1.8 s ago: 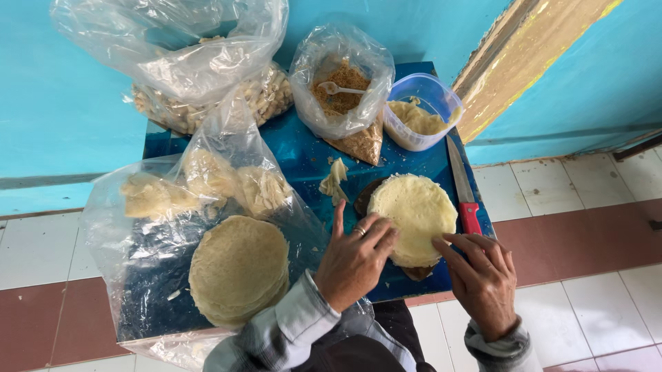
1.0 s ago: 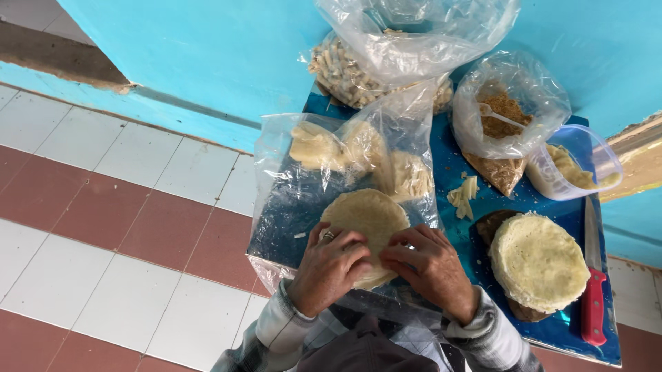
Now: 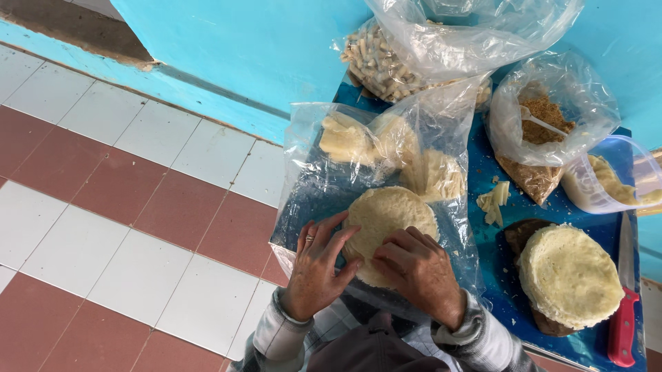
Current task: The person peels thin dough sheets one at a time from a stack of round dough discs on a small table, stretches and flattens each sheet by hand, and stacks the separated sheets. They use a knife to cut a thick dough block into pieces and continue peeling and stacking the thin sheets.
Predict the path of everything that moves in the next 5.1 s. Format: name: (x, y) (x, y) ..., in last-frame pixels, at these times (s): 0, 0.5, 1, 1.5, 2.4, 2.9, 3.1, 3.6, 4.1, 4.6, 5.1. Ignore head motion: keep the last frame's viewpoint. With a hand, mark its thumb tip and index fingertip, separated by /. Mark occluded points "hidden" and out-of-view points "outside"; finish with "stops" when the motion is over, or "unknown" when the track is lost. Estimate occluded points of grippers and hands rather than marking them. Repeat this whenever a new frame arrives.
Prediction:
thin round dough sheet: (389, 225) (389, 224) (394, 215) (402, 211) (473, 256) (424, 243) (422, 241) (430, 242) (436, 241) (436, 248) (462, 280)
left hand: (358, 263)/(355, 228) (369, 266)/(367, 253) (374, 246)/(374, 217) (373, 248)/(360, 197) (444, 264)/(462, 250) (388, 261)/(392, 240) (382, 245)/(392, 255) (421, 263)/(418, 258) (434, 261)/(433, 259) (427, 263)/(427, 260) (461, 271)/(457, 262)
right hand: (377, 266)/(380, 257) (385, 246)/(388, 242) (395, 236)/(394, 222) (414, 200)/(420, 192) (527, 235)/(524, 225) (418, 278)/(424, 265) (409, 284)/(415, 270) (427, 264)/(425, 258) (437, 258)/(432, 257) (450, 264)/(441, 256) (476, 277)/(473, 269)

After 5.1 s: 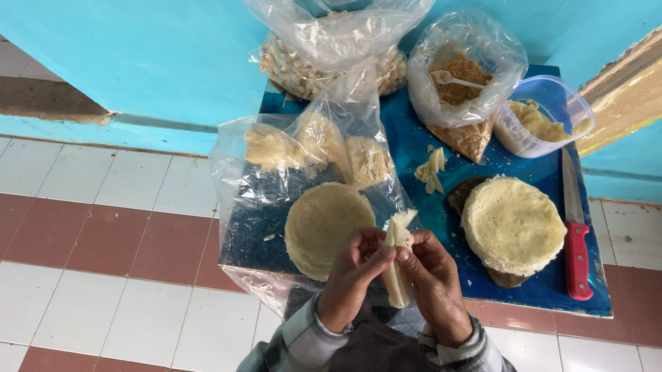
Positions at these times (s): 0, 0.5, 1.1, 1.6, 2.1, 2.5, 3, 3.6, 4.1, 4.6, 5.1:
thin round dough sheet: (398, 256) (425, 265) (595, 237) (514, 216) (538, 212) (538, 212) hidden hidden hidden hidden hidden
thin round dough sheet: hidden (396, 264) (304, 255) (328, 236) (477, 255) (547, 255) (523, 228) (516, 222) (502, 223) (502, 223) (508, 214)
left hand: (385, 249)/(385, 240) (384, 240)/(381, 239) (304, 234)/(299, 231) (317, 226)/(313, 222) (489, 278)/(483, 268) (554, 250)/(546, 232) (509, 202)/(514, 186) (492, 246)/(498, 227) (319, 284)/(314, 260) (313, 267)/(307, 261) (330, 259)/(326, 245)
right hand: (407, 250)/(405, 243) (443, 242)/(439, 243) (603, 205)/(601, 211) (501, 261)/(488, 230) (554, 280)/(539, 227) (562, 265)/(556, 253) (555, 208)/(557, 196) (537, 220)/(538, 206) (344, 271)/(339, 256) (333, 257)/(335, 251) (444, 253)/(457, 216)

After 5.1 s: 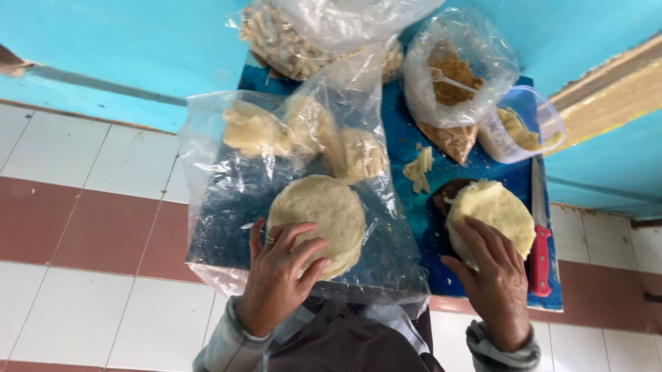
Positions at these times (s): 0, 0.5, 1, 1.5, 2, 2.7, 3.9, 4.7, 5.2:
thin round dough sheet: (495, 219) (505, 233) (505, 233) (505, 233) (505, 233) (505, 233) (505, 233) (505, 233) hidden
thin round dough sheet: (318, 222) (318, 222) (318, 222) (318, 222) (318, 222) (317, 221) (313, 213) (394, 159) (518, 245)
left hand: (325, 262)/(322, 246) (358, 266)/(352, 247) (349, 246)/(345, 242) (318, 262)/(314, 257) (320, 272)/(313, 264) (319, 257)/(314, 256) (303, 255)/(277, 209) (302, 254)/(286, 209) (503, 230)/(503, 212)
right hand: (439, 257)/(456, 221) (433, 274)/(436, 254) (364, 247)/(361, 235) (350, 253)/(348, 243) (337, 262)/(338, 254) (330, 263)/(331, 250) (317, 214)/(322, 203) (422, 121)/(433, 111) (555, 205)/(553, 196)

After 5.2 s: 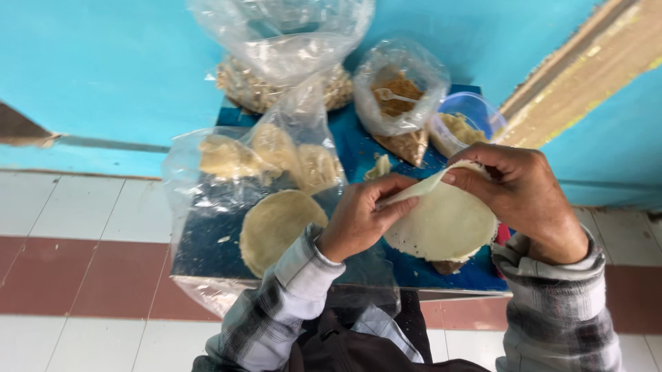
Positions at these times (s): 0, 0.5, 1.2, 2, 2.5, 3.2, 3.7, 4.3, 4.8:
thin round dough sheet: (440, 217) (462, 222) (451, 215) (423, 225) stops
thin round dough sheet: (281, 229) (281, 229) (281, 229) (281, 229) (279, 228) (275, 227) (274, 216) (301, 186) (387, 153)
left hand: (417, 203)/(420, 189) (456, 199)/(452, 198) (423, 206)/(417, 180) (251, 281)/(240, 268) (259, 283)/(250, 276) (262, 256)/(241, 237) (267, 246)/(231, 209) (268, 253)/(235, 213) (300, 243)/(274, 203)
right hand: (454, 175)/(453, 169) (478, 194)/(479, 192) (475, 194)/(487, 181) (276, 273)/(276, 262) (276, 256)/(281, 252) (265, 223)/(268, 217) (260, 230)/(263, 219) (303, 156)/(314, 154) (382, 128)/(393, 122)

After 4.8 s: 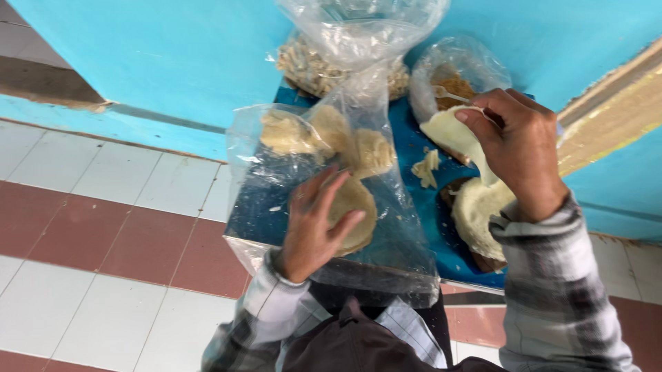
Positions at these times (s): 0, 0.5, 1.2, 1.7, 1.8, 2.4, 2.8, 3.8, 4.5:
thin round dough sheet: (459, 138) (521, 220) (503, 214) (497, 215) stops
thin round dough sheet: (346, 214) (346, 214) (346, 214) (346, 214) (346, 214) (346, 214) (346, 214) (326, 209) (330, 219)
left hand: (362, 215)/(344, 173) (513, 206)/(505, 203) (482, 189)/(485, 171) (477, 223)/(464, 194) (435, 233)/(430, 203) (335, 239)/(333, 235) (329, 233)/(327, 228) (312, 259)/(314, 243) (307, 250)/(305, 235)
right hand: (463, 111)/(475, 107) (557, 193)/(560, 192) (520, 187)/(529, 185) (534, 207)/(549, 190) (538, 215)/(553, 197) (356, 238)/(355, 229) (337, 244)/(340, 235) (323, 231)/(326, 225) (344, 215)/(343, 214)

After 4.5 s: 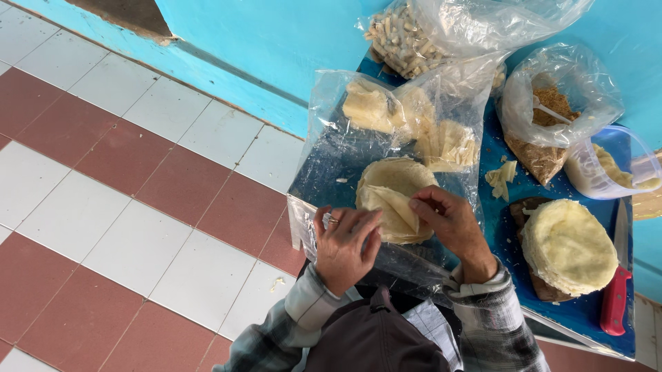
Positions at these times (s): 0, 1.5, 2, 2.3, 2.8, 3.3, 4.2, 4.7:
thin round dough sheet: (394, 205) (396, 206) (390, 203) (391, 204) (389, 202) (396, 190) (408, 192) (416, 212)
left hand: (377, 229)/(379, 214) (368, 198)/(365, 194) (366, 195)/(363, 193) (363, 197)/(361, 193) (380, 189)/(363, 190) (392, 187)/(388, 184) (399, 204)/(399, 197) (412, 215)/(408, 207)
right hand: (415, 204)/(413, 203) (410, 213)/(407, 207) (374, 193)/(377, 188) (374, 194)/(378, 191) (393, 193)/(390, 190) (397, 193)/(401, 189) (412, 194)/(414, 193) (428, 218)/(427, 214)

